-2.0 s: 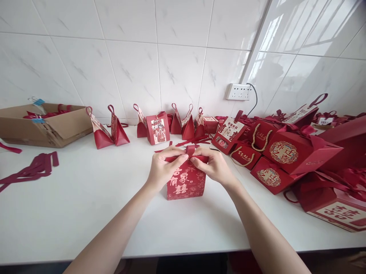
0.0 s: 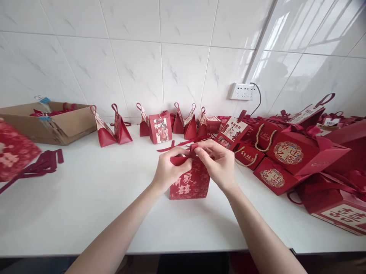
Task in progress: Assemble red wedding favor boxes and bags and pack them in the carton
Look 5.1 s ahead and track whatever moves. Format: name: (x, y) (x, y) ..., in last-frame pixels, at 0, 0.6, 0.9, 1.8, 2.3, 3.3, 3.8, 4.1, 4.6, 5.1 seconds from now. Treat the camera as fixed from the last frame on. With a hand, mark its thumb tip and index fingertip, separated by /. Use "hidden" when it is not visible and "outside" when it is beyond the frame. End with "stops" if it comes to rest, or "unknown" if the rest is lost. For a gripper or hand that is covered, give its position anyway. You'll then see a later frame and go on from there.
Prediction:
red favor box with red loop handle: (189, 179) (192, 180) (192, 179) (198, 166) (195, 171) (204, 170) (201, 168) (200, 166) (197, 164) (172, 155)
left hand: (190, 160)/(191, 159) (196, 161)/(192, 164) (195, 160)/(192, 163) (171, 145)/(184, 146) (174, 147)/(185, 156) (169, 146)/(182, 146) (193, 167)/(198, 170) (196, 171)/(200, 174) (190, 160)/(192, 158) (168, 150)/(181, 154)
right hand: (197, 149)/(194, 150) (200, 147)/(198, 150) (202, 146)/(198, 148) (207, 144)/(208, 151) (203, 148)/(200, 155) (211, 145)/(208, 150) unknown

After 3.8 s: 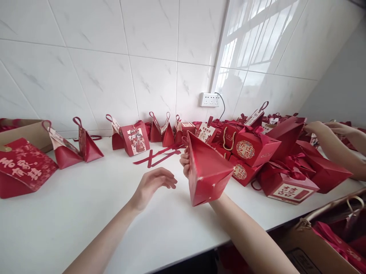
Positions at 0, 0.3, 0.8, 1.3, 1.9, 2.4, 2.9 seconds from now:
red favor box with red loop handle: (177, 175) (176, 174) (173, 172) (146, 167) (174, 181) (183, 193) (208, 204)
left hand: (167, 176)/(174, 178) (170, 180)/(175, 182) (165, 169)/(168, 167) (141, 163)/(156, 165) (171, 184)/(168, 171) (150, 178)/(168, 178) (155, 172)/(165, 179)

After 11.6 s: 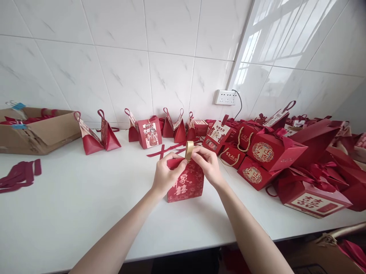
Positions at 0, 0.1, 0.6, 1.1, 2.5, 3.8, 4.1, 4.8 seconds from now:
red favor box with gold loop handle: (186, 180) (186, 181) (185, 181) (182, 171) (145, 206) (181, 178) (181, 178) (183, 184)
left hand: (186, 160)/(184, 164) (185, 160)/(184, 163) (184, 159)/(182, 161) (172, 157)/(180, 156) (153, 153)/(156, 149) (181, 159)/(180, 159) (181, 158)/(181, 159) (183, 163)/(180, 162)
right hand: (191, 153)/(190, 158) (191, 156)/(190, 159) (188, 159)/(188, 155) (186, 154)/(183, 158) (169, 185)/(169, 188) (187, 158)/(186, 162) (188, 159)/(185, 161) (184, 164)/(187, 162)

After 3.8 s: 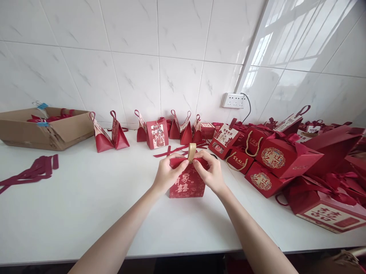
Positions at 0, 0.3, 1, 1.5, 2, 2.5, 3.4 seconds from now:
right hand: (194, 160)/(192, 163) (194, 160)/(192, 162) (191, 165)/(194, 164) (189, 166)/(194, 164) (193, 165)/(193, 164) stops

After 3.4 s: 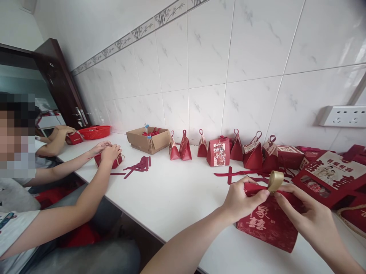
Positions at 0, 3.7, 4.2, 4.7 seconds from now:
left hand: (269, 192)/(263, 188) (266, 194)/(258, 196) (265, 193)/(262, 194) (266, 193)/(261, 193)

